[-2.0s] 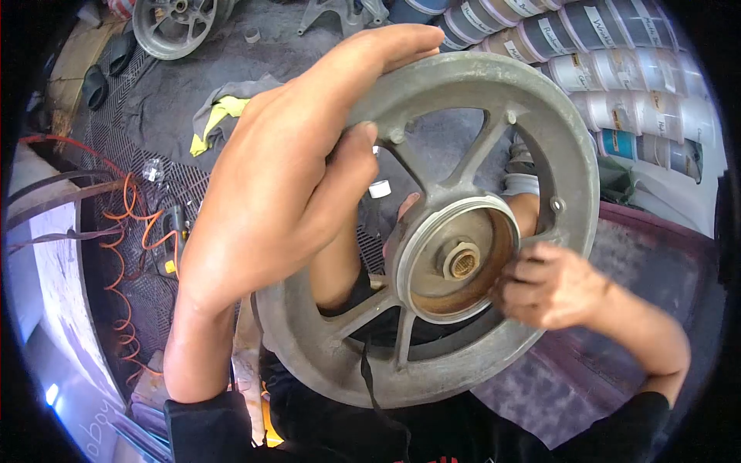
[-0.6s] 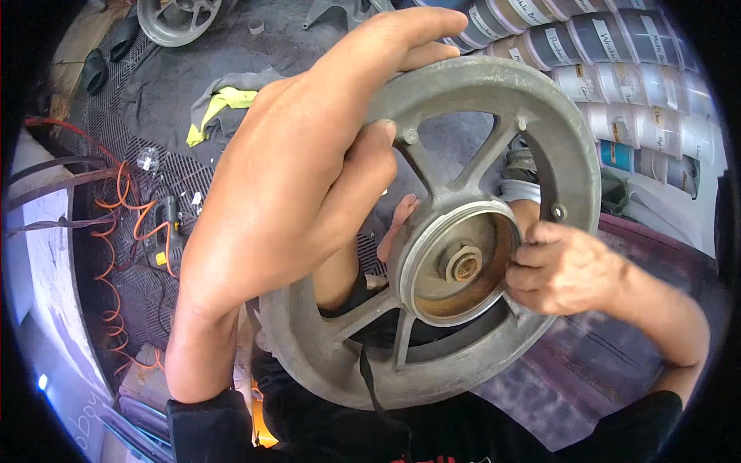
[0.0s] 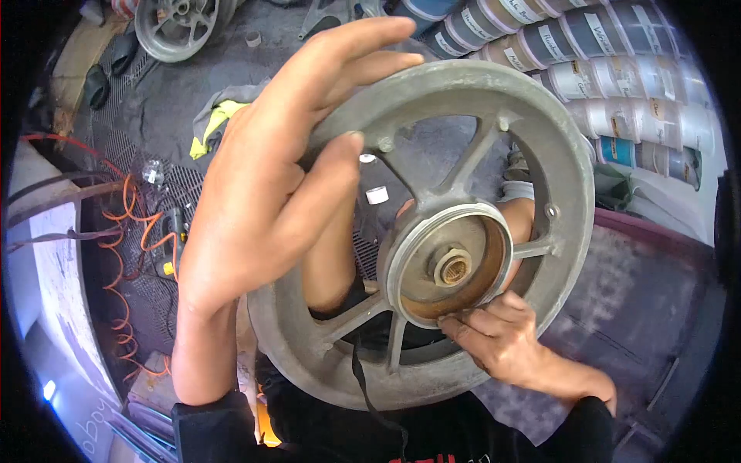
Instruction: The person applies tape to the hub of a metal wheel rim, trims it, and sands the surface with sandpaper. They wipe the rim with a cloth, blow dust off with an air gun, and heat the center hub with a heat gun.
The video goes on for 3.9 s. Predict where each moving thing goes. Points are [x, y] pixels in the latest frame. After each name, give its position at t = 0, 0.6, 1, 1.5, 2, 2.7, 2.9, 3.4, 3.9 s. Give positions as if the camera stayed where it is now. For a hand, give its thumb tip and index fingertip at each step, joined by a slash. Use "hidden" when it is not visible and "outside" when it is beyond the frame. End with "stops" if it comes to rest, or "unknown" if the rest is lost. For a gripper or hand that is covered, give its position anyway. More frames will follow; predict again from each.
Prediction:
gray metal spoked wheel rim: [426, 241] [391, 230] [355, 217] [421, 219] [461, 236] [467, 270] stops
gray cloth: [229, 97] [229, 97] [229, 97] [229, 97] [200, 87] hidden hidden [628, 141] [579, 336]
left hand: [347, 140]/[385, 23] [391, 160]/[388, 62] [390, 158]/[369, 129] [198, 104]/[199, 107] [217, 117]/[211, 112] unknown
right hand: [463, 339]/[454, 324] [601, 318]/[600, 301] [478, 294]/[477, 291] [565, 281]/[558, 262] [591, 274]/[586, 258] [667, 179]/[673, 152] unknown

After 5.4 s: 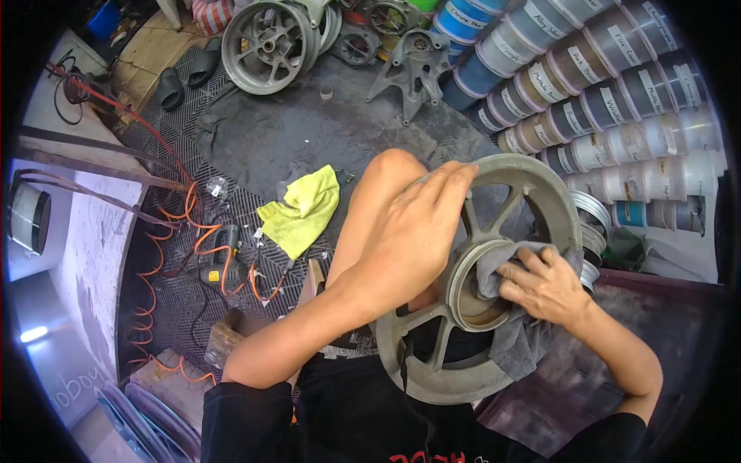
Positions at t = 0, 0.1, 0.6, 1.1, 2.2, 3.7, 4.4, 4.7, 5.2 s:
gray metal spoked wheel rim: [477, 280] [479, 281] [485, 286] [489, 286] [486, 293] [486, 293] [497, 294] [495, 288] [580, 352]
gray cloth: [523, 307] [523, 304] [540, 301] [555, 302] [319, 75] [294, 205] hidden hidden hidden
air blow gun with orange hose: hidden hidden hidden hidden hidden [145, 39] [686, 333] [610, 368] [586, 377]
left hand: [435, 220]/[468, 169] [434, 218]/[467, 169] [441, 226]/[470, 181] [552, 370]/[572, 284] [251, 130]/[248, 60] [77, 384]/[93, 350] [506, 161]/[483, 159] [523, 178]/[500, 177] [644, 276]/[623, 179]
right hand: [513, 293]/[512, 286] [521, 286]/[520, 278] [500, 347]/[509, 338] [606, 315]/[589, 282] [520, 123]/[501, 100] [425, 242]/[331, 284] unknown

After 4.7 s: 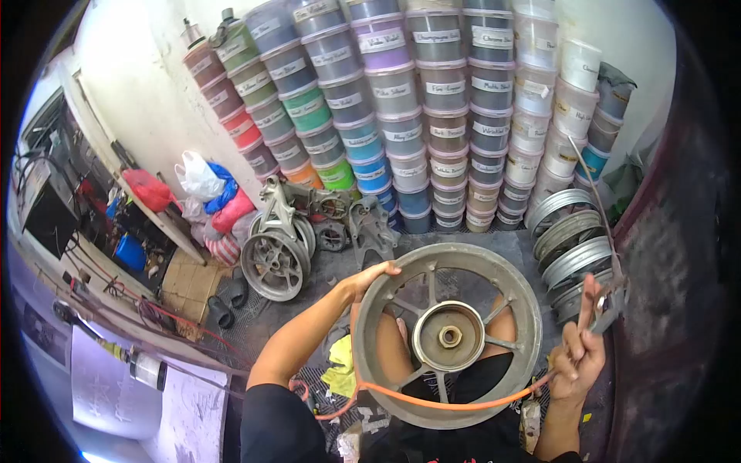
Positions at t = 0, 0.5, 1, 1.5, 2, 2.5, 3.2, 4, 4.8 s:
gray metal spoked wheel rim: [449, 336] [471, 333] [533, 294] [500, 280] [487, 274] [483, 276] [470, 276] stops
air blow gun with orange hose: [609, 306] [618, 327] [603, 343] [565, 344] [557, 336] [558, 335] [573, 319] stops
left hand: [399, 270]/[410, 274] [438, 265]/[411, 229] [534, 246]/[491, 170] [546, 206]/[516, 175] [557, 207]/[505, 152] [554, 206]/[506, 154] [550, 188]/[522, 163] [546, 203]/[497, 156] [554, 206]/[518, 177]
right hand: [592, 329]/[595, 284] [611, 347]/[610, 310] [610, 343]/[600, 332] [564, 345]/[550, 347] [560, 337]/[546, 336] [562, 337]/[550, 341] [566, 322]/[561, 329] [564, 334]/[565, 327] [564, 325]/[558, 330]

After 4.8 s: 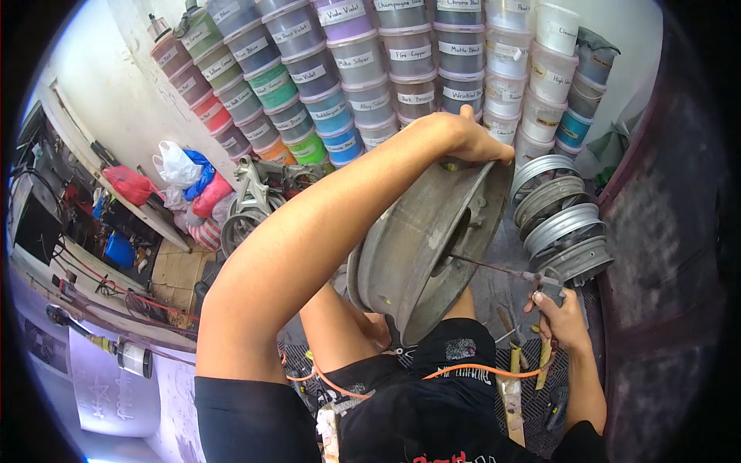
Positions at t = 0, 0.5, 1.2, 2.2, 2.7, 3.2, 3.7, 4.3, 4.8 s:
gray metal spoked wheel rim: [428, 248] [425, 245] [429, 244] [416, 244] [393, 228] [433, 240] [460, 257] stops
air blow gun with orange hose: [548, 288] [546, 292] [555, 298] [549, 297] [584, 306] [547, 310] [526, 304] [276, 302] hidden
left hand: [515, 162]/[478, 134] [511, 163]/[455, 117] [520, 165]/[466, 123] [488, 174]/[449, 118] [444, 154]/[406, 105] [460, 223]/[442, 180] [484, 246]/[463, 219] [270, 315]/[264, 318] [297, 366]/[289, 365]
right hand: [538, 295]/[532, 301] [542, 297]/[535, 302] [548, 302]/[539, 302] [540, 302]/[535, 309] [590, 304]/[578, 287] [550, 307]/[542, 286] [524, 296]/[519, 285] [436, 376]/[439, 372] [452, 367]/[445, 358]

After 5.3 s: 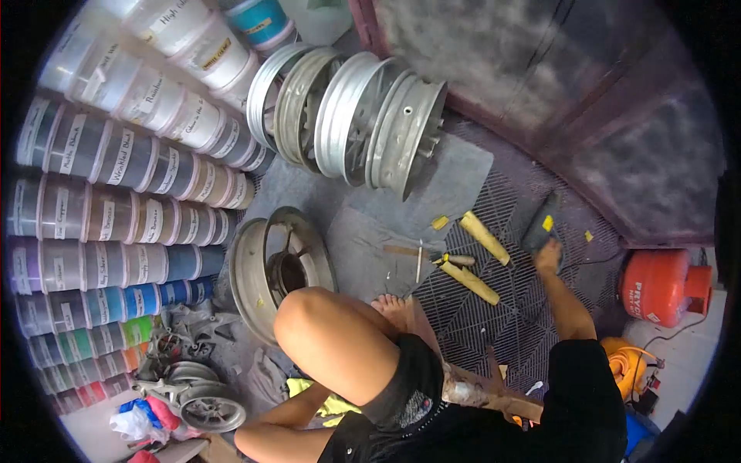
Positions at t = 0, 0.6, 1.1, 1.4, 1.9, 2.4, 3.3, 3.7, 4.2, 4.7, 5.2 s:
gray heat gun with yellow dial: [541, 227] [535, 224] [539, 247] [436, 227] [340, 254] [334, 257] [338, 256] [334, 253] [333, 265] [341, 262] [343, 254]
left hand: [268, 449]/[263, 448] [277, 301]/[221, 280] [271, 292]/[216, 274] [266, 286]/[216, 272] outside outside outside stops
right hand: [533, 250]/[547, 238] [538, 248]/[549, 236] [550, 267]/[541, 253] [459, 292]/[457, 274] [359, 277]/[367, 273] [352, 274]/[355, 276] [355, 280]/[359, 275] [350, 275]/[356, 273] [355, 282]/[360, 280] [363, 281]/[366, 278] [361, 276]/[365, 272]

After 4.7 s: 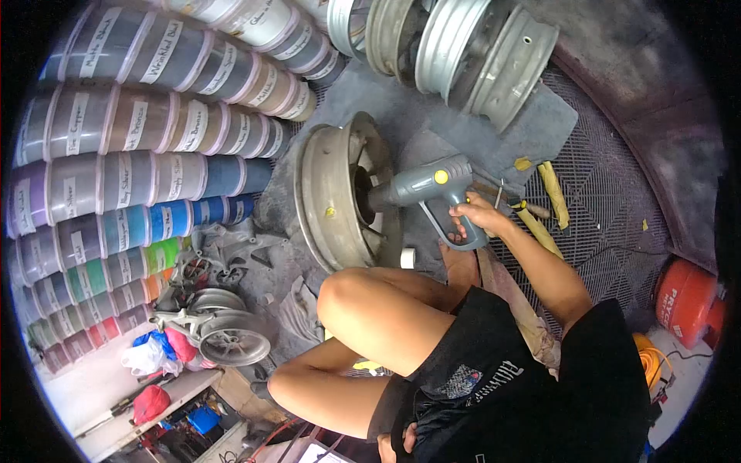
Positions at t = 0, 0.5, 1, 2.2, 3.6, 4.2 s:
right hand: [451, 212]/[452, 208] [447, 205]/[450, 202] [440, 215]/[441, 213] [436, 209]/[433, 215] [441, 205]/[443, 212] [444, 202]/[447, 207]

